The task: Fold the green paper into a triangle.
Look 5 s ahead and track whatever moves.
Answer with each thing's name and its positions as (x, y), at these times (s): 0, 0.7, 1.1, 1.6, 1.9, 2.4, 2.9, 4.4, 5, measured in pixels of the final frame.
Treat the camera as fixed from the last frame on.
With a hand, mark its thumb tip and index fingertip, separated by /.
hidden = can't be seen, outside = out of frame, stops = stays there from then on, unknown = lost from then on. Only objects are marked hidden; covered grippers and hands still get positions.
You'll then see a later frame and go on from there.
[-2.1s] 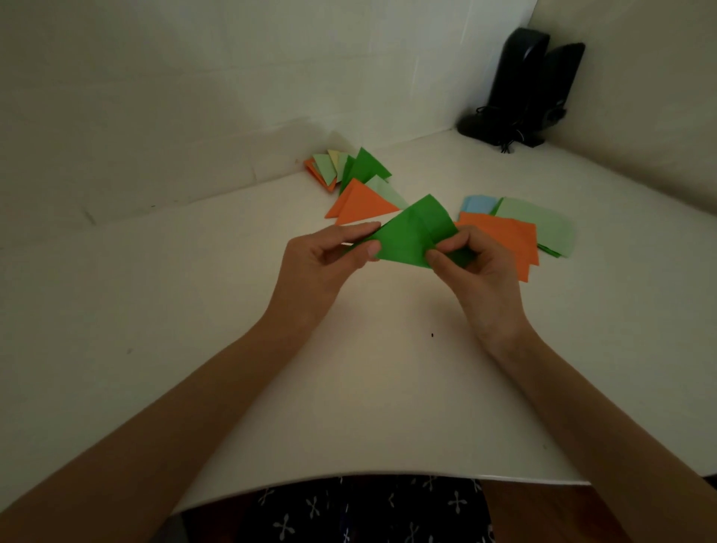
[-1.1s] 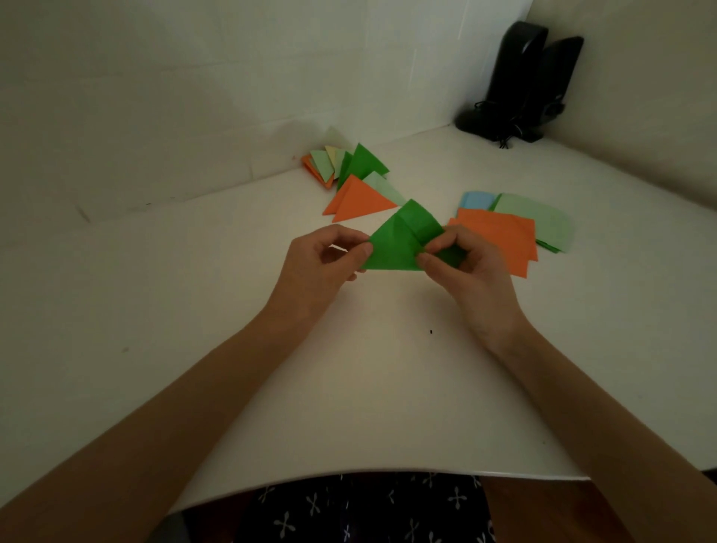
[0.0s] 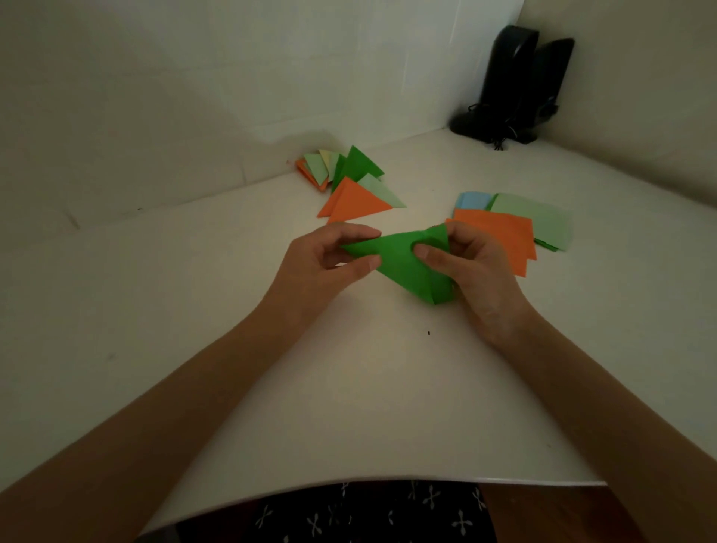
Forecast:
dark green paper: (411, 261) (412, 262) (415, 255) (406, 263) (411, 259) (411, 253) (381, 298) (386, 232) (393, 226)
left hand: (375, 264)/(378, 233) (370, 253)/(371, 244) (381, 258)/(372, 224) (376, 258)/(375, 242) (367, 245)/(367, 234) (365, 229)/(377, 234) (381, 245)/(386, 259) (360, 250)/(375, 231) (369, 257)/(379, 232)
right hand: (414, 251)/(417, 240) (412, 257)/(417, 244) (420, 248)/(421, 233) (412, 257)/(415, 245) (415, 249)/(418, 238) (416, 247)/(423, 239) (396, 248)/(383, 261) (406, 258)/(398, 251) (394, 272)/(389, 260)

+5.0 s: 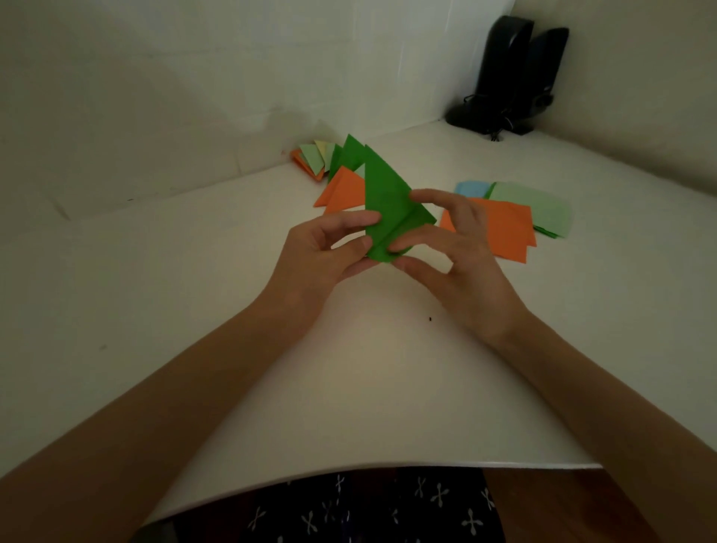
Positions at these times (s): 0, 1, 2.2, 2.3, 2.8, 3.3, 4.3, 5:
dark green paper: (392, 209) (389, 243) (388, 245) (388, 243) (388, 247) (395, 257) stops
left hand: (367, 241)/(377, 216) (377, 284)/(375, 280) (379, 267)/(379, 266) (391, 262)/(382, 264) (375, 269)/(376, 262) (357, 263)/(376, 253) (381, 263)/(371, 266) (366, 258)/(354, 261)
right hand: (394, 256)/(388, 245) (390, 272)/(385, 271) (385, 267)/(401, 267) (383, 265)/(399, 264) (385, 269)/(398, 257) (382, 284)/(374, 262) (381, 276)/(381, 264) (401, 254)/(404, 261)

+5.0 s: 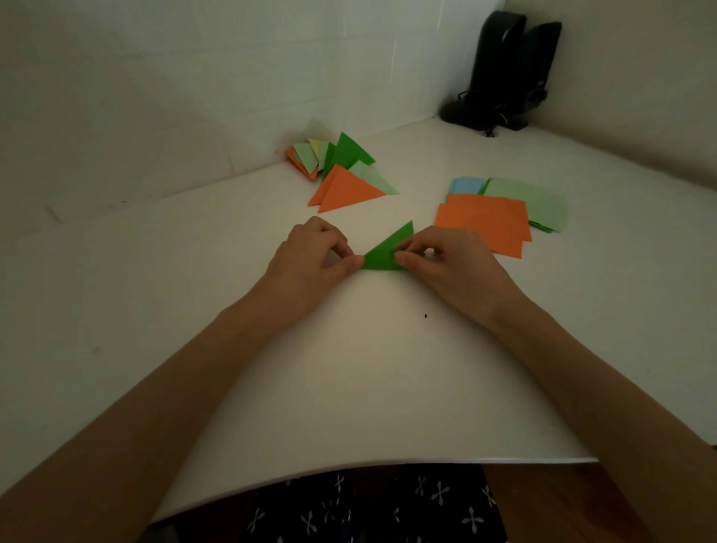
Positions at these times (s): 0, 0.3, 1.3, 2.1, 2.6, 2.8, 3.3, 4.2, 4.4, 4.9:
dark green paper: (392, 251) (393, 250) (397, 250) (403, 207) (414, 200) (410, 206) (412, 240) (374, 211) (383, 195) (405, 210)
left hand: (361, 256)/(349, 260) (361, 249)/(343, 259) (368, 260)/(362, 254) (377, 241)/(382, 233) (384, 243)/(379, 221) (369, 237)/(374, 222) (377, 252)/(383, 234) (346, 215)/(347, 213) (354, 219)/(366, 204) (372, 243)/(376, 217)
right hand: (395, 252)/(399, 259) (392, 248)/(420, 260) (400, 258)/(409, 224) (400, 232)/(400, 236) (417, 219)/(415, 223) (408, 224)/(413, 232) (429, 210)/(422, 220) (380, 269)/(370, 240) (399, 231)/(395, 228) (417, 222)/(431, 200)

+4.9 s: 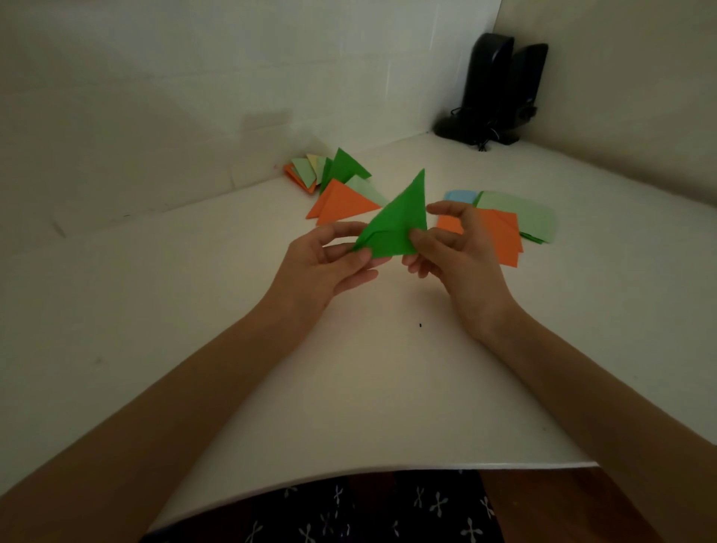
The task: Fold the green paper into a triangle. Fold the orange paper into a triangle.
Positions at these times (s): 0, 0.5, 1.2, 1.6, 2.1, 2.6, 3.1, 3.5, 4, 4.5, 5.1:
dark green paper: (399, 223) (379, 226) (400, 257) (401, 278) (409, 278) (400, 274) (396, 271) (355, 203) (351, 196) stops
orange paper: (496, 240) (496, 240) (496, 240) (496, 240) (496, 240) (496, 240) (496, 240) (472, 228) (429, 270) (374, 238) (378, 236)
left hand: (368, 255)/(371, 230) (347, 248)/(361, 230) (372, 247)/(384, 254) (380, 291)/(384, 284) (386, 322)/(379, 287) (353, 301)/(336, 292) (360, 313)/(359, 299) (346, 234)/(331, 230) (358, 252)/(364, 248) (349, 251)/(365, 236) (365, 255)/(369, 228)
right hand: (411, 234)/(424, 213) (402, 255)/(388, 226) (401, 235)/(406, 228) (397, 257)/(407, 254) (452, 280)/(463, 243) (407, 315)/(396, 290) (416, 245)/(405, 241) (457, 246)/(463, 238) (418, 292)/(413, 285) (373, 248)/(378, 263) (389, 230)/(402, 212)

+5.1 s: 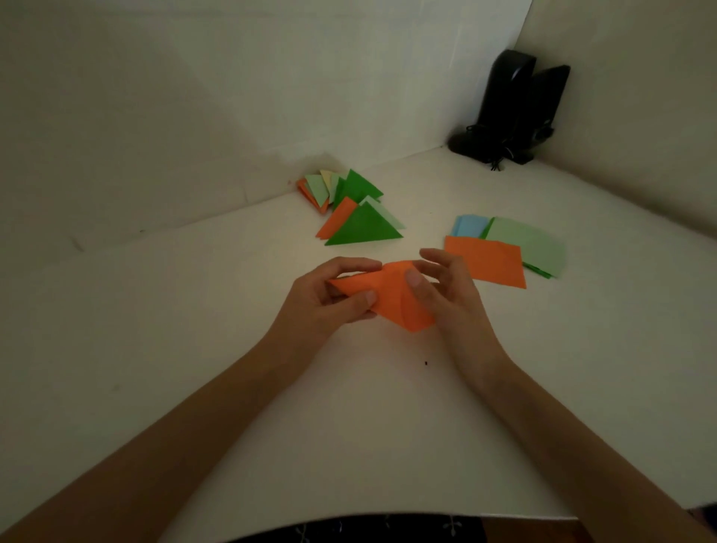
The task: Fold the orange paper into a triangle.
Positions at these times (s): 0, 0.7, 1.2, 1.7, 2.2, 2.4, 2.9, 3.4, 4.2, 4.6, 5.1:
orange paper: (392, 292) (392, 281) (397, 281) (404, 279) (406, 277) (392, 260) (411, 267) (404, 269) (384, 275) (358, 273) (365, 266)
left hand: (376, 294)/(382, 268) (363, 283)/(350, 286) (368, 288)/(369, 270) (366, 285)/(367, 275) (384, 295)/(379, 277) (370, 281)/(367, 273) (363, 272)/(364, 268) (373, 280)/(371, 276) (375, 282)/(378, 281) (347, 271)/(353, 266) (356, 272)/(333, 252)
right hand: (401, 273)/(414, 248) (403, 285)/(414, 283) (391, 294)/(405, 267) (397, 291)/(414, 266) (396, 290)/(422, 256) (401, 282)/(422, 239) (395, 286)/(397, 293) (388, 293)/(390, 303) (382, 307)/(398, 260) (393, 317)/(379, 292) (387, 301)/(391, 282)

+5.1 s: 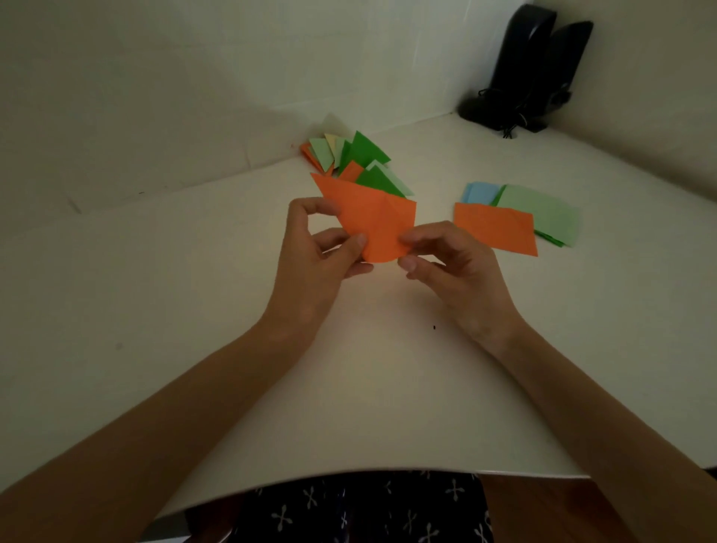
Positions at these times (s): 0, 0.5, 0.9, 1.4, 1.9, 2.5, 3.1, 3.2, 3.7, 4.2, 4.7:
orange paper: (375, 218) (395, 223) (400, 226) (401, 226) (397, 230) (398, 233) (402, 241) (404, 247) (409, 244) (408, 257) (411, 272)
left hand: (364, 233)/(340, 210) (383, 261)/(389, 227) (398, 267)/(398, 230) (401, 272)/(393, 234) (395, 268)/(390, 241) (390, 247)/(396, 253) (383, 258)/(388, 254) (388, 255)/(391, 261) (390, 257)/(389, 258) (380, 269)/(385, 267) (388, 276)/(398, 249)
right hand: (396, 263)/(400, 242) (409, 243)/(413, 247) (410, 246)/(415, 246) (412, 244)/(434, 241) (395, 262)/(415, 243) (401, 261)/(390, 248) (404, 254)/(412, 237) (402, 252)/(404, 245) (397, 265)/(401, 255) (414, 243)/(404, 258) (428, 235)/(421, 256)

